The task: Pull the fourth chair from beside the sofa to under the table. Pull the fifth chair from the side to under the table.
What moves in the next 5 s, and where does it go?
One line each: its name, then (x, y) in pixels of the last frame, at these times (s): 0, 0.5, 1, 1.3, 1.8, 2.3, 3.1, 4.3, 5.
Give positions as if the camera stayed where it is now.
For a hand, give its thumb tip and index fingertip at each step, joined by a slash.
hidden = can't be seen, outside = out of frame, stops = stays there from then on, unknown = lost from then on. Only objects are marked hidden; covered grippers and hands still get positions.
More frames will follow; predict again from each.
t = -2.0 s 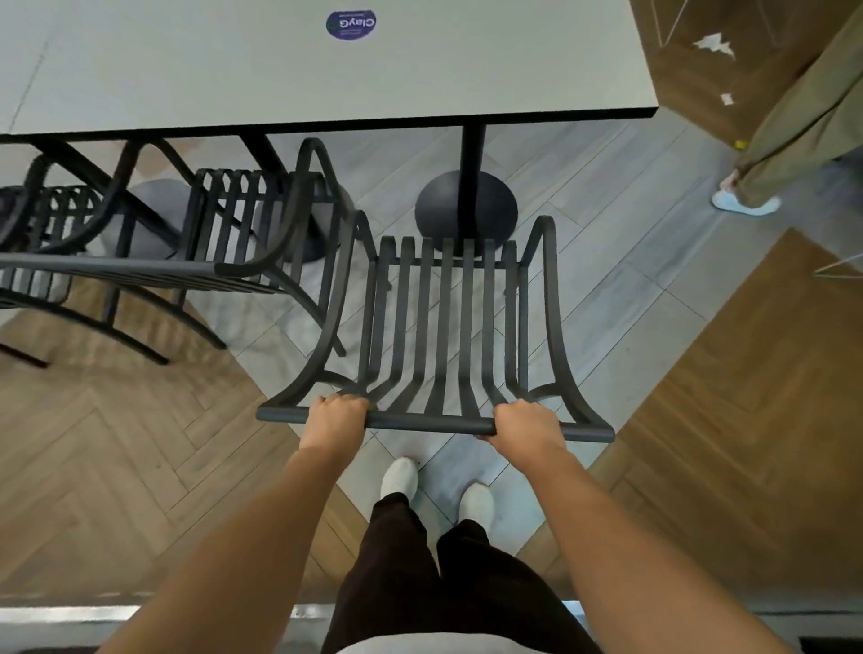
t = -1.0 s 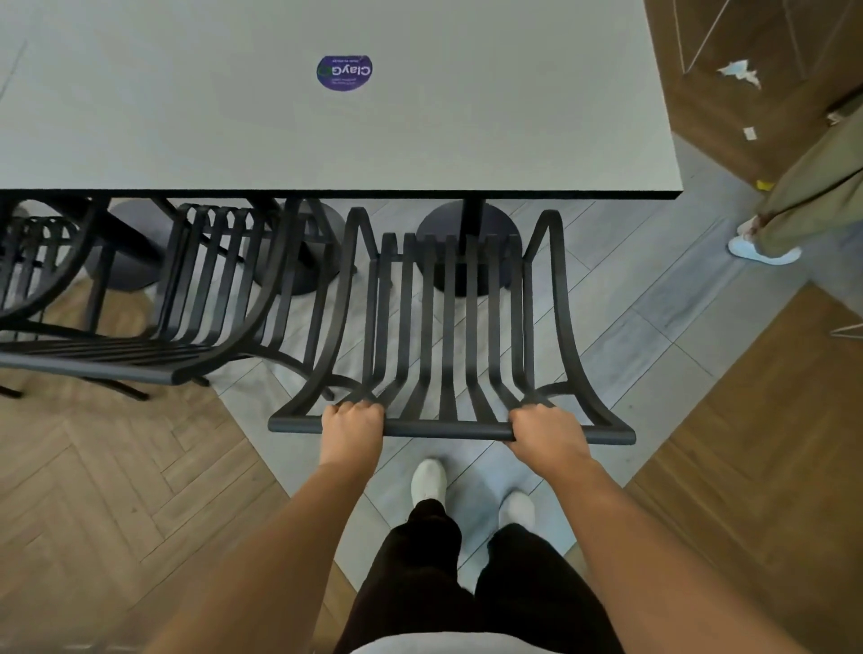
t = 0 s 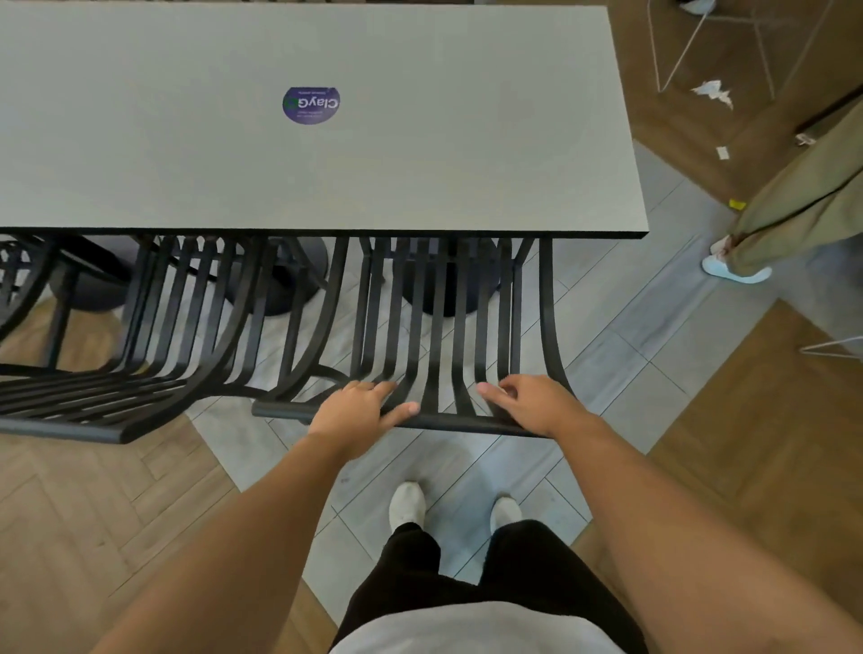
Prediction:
dark slatted metal armchair: (431, 334) outside stops
left hand: (420, 398)/(397, 383) (517, 299)/(506, 288) (595, 198)/(576, 205) (586, 139)/(572, 157) (580, 48)/(571, 70) outside outside outside outside
right hand: (481, 383)/(502, 382) (595, 286)/(597, 288) (663, 163)/(663, 171) (641, 99)/(640, 108) (617, 5)/(615, 18) outside outside outside outside

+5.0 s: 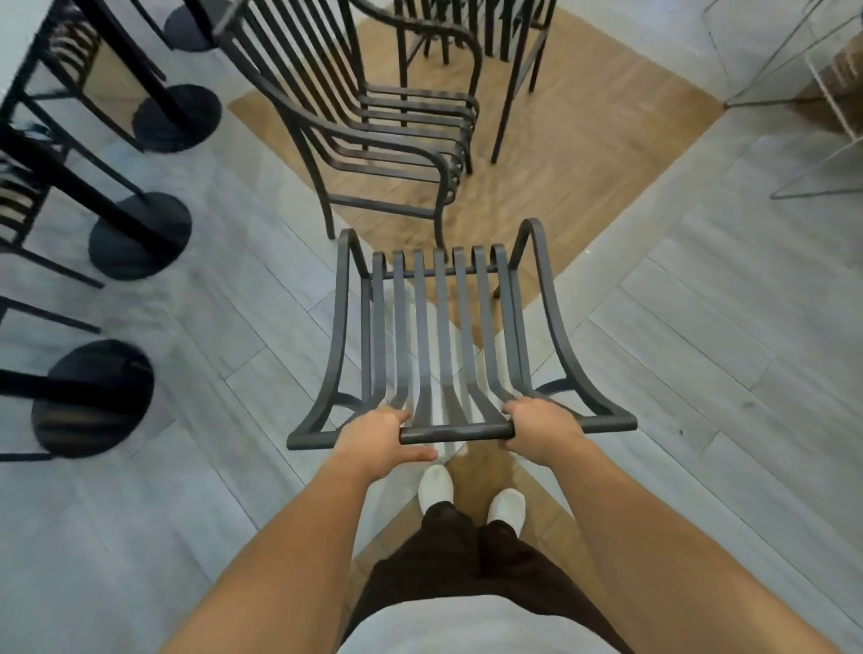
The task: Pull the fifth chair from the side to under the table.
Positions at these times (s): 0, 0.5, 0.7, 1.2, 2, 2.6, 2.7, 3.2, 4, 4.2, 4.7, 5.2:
dark slatted metal armchair: (448, 344) (452, 353) (452, 348) (454, 352) (460, 351) (465, 344) (468, 341) (462, 335) (333, 339) (299, 340) (194, 354) (105, 374)
left hand: (432, 450)/(410, 423) (396, 434)/(393, 423) (410, 433)/(402, 427) (472, 453)/(466, 448) (575, 417)/(562, 417) (601, 378)/(593, 383) (609, 371)/(599, 375) (594, 345)/(583, 346) (403, 366)/(400, 366) (356, 368)/(354, 369) (226, 380)/(227, 381) (104, 417)/(111, 418)
right hand: (505, 442)/(507, 422) (520, 432)/(505, 430) (535, 421)/(515, 417) (580, 395)/(566, 400) (619, 320)/(608, 332) (612, 279)/(593, 295) (612, 271)/(595, 287) (586, 256)/(577, 267) (411, 259)/(408, 273) (363, 261)/(358, 276) (228, 271)/(228, 291) (130, 304)/(125, 323)

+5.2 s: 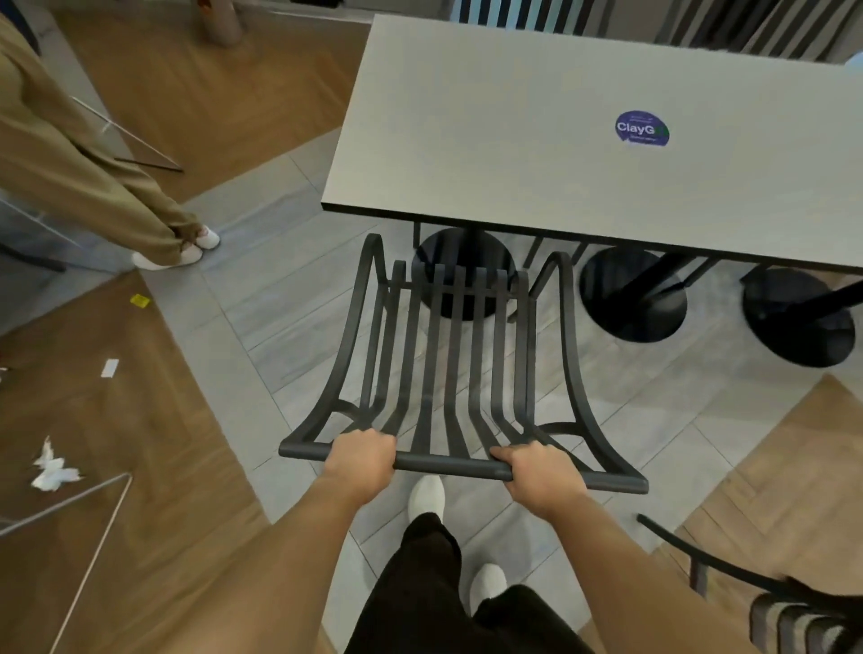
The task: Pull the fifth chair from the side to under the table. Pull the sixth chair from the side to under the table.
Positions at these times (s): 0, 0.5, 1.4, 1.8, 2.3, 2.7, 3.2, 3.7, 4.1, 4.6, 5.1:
dark slatted metal armchair: (456, 367) (454, 336) (466, 332) stops
dark slatted metal armchair: (789, 614) (789, 614) (789, 614) (789, 614) (789, 614) (789, 614) (789, 614) (789, 614) outside outside outside
left hand: (382, 453)/(383, 447) (391, 414)/(386, 406) (575, 418)/(558, 401) (752, 536)/(719, 509) outside outside outside outside outside outside outside
right hand: (512, 468)/(492, 449) (493, 428)/(485, 413) (647, 428)/(640, 439) (854, 617)/(831, 624) outside outside outside outside outside outside outside

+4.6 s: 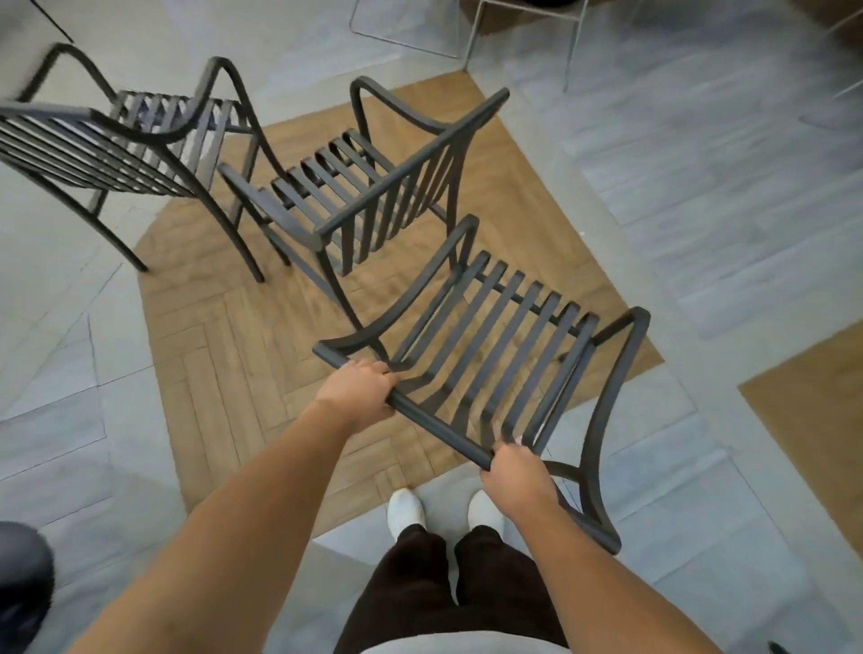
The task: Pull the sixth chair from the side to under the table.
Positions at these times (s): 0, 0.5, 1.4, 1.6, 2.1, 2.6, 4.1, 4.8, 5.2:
dark slatted metal armchair: (479, 371) (490, 379) (541, 381) (547, 377) (545, 387) (548, 390) (567, 462) (573, 489) (557, 570)
left hand: (396, 404)/(399, 372) (398, 404)/(403, 402) (530, 480)/(527, 470) (557, 485)/(551, 473) (623, 514)/(606, 500) (671, 504)/(642, 489) (737, 462)/(721, 469) (715, 448)/(695, 461) (695, 522)/(681, 533)
right hand: (488, 469)/(495, 463) (519, 479)/(517, 472) (667, 479)/(658, 477) (685, 463)/(675, 461) (711, 431)/(699, 435) (719, 395)/(714, 401) (641, 359)/(639, 368) (595, 379)/(595, 383) (563, 459)/(565, 465)

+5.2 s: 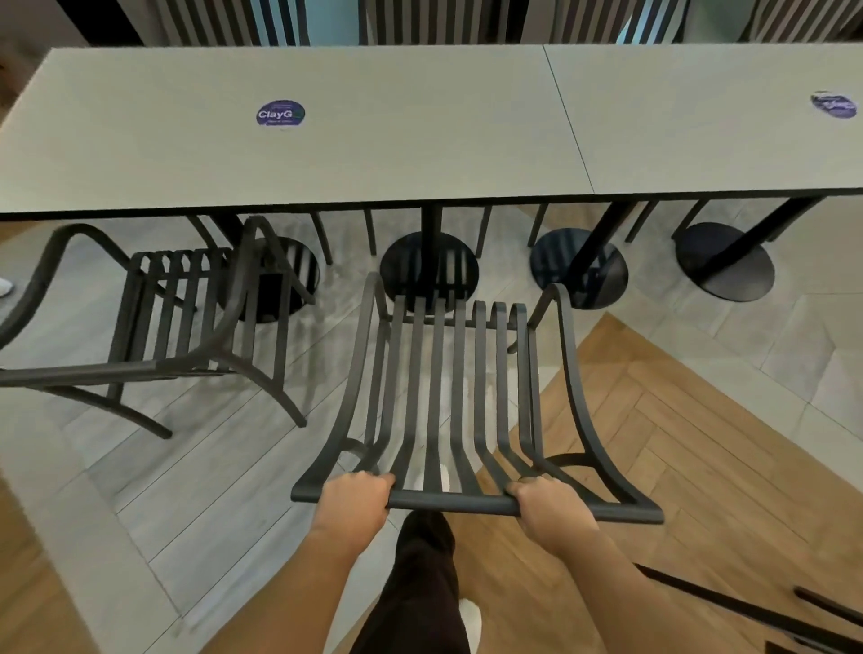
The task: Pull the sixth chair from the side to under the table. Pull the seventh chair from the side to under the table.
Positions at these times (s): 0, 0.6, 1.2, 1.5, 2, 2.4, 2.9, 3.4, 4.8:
dark slatted metal armchair: (461, 405) (443, 324) (436, 306) (433, 302) (441, 297) stops
left hand: (383, 488)/(388, 473) (378, 358)/(382, 348) (378, 312)/(381, 308) (412, 314)/(391, 299) (530, 321)/(531, 300) (664, 455)/(642, 437) outside outside outside
right hand: (519, 495)/(507, 492) (495, 359)/(486, 362) (484, 314)/(479, 316) (473, 321)/(479, 315) (583, 323)/(590, 317) (749, 516)/(746, 522) outside outside outside

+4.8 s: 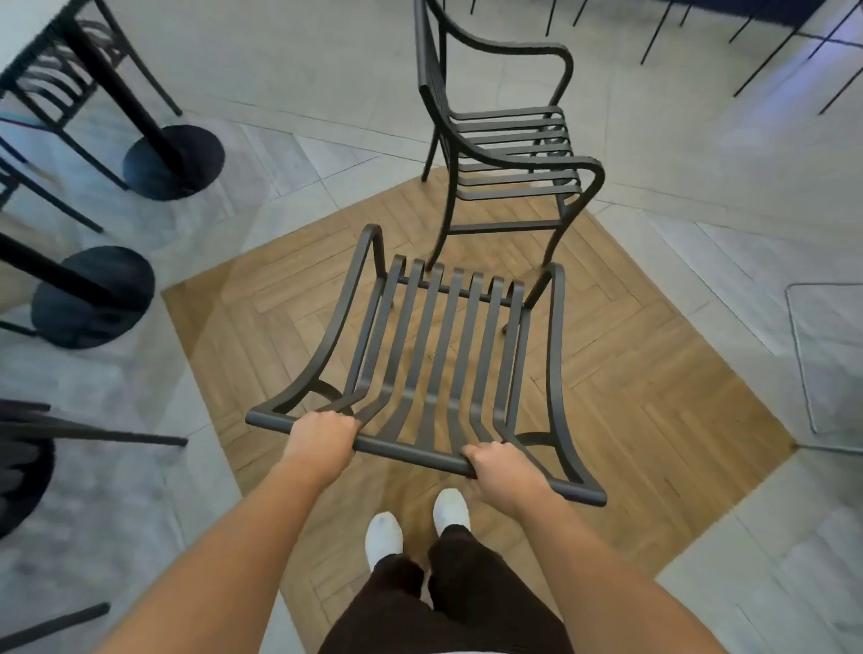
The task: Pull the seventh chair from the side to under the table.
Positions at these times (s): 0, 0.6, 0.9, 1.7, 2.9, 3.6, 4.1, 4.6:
dark slatted metal armchair: (438, 364) (409, 391) (402, 396) (378, 379) (208, 309) (119, 281) (102, 275) (85, 268)
left hand: (343, 435)/(355, 428) (376, 534)/(382, 517) (393, 550)/(394, 533) (437, 484)/(431, 471) (177, 344)/(187, 341) (60, 283)/(66, 283) (11, 265)/(24, 265) (45, 218)/(34, 232)
right hand: (477, 471)/(467, 465) (514, 480)/(498, 478) (513, 472)/(496, 468) (500, 372)/(490, 378) (240, 244)/(237, 253) (127, 193)/(127, 203) (91, 183)/(91, 193) (85, 167)/(86, 170)

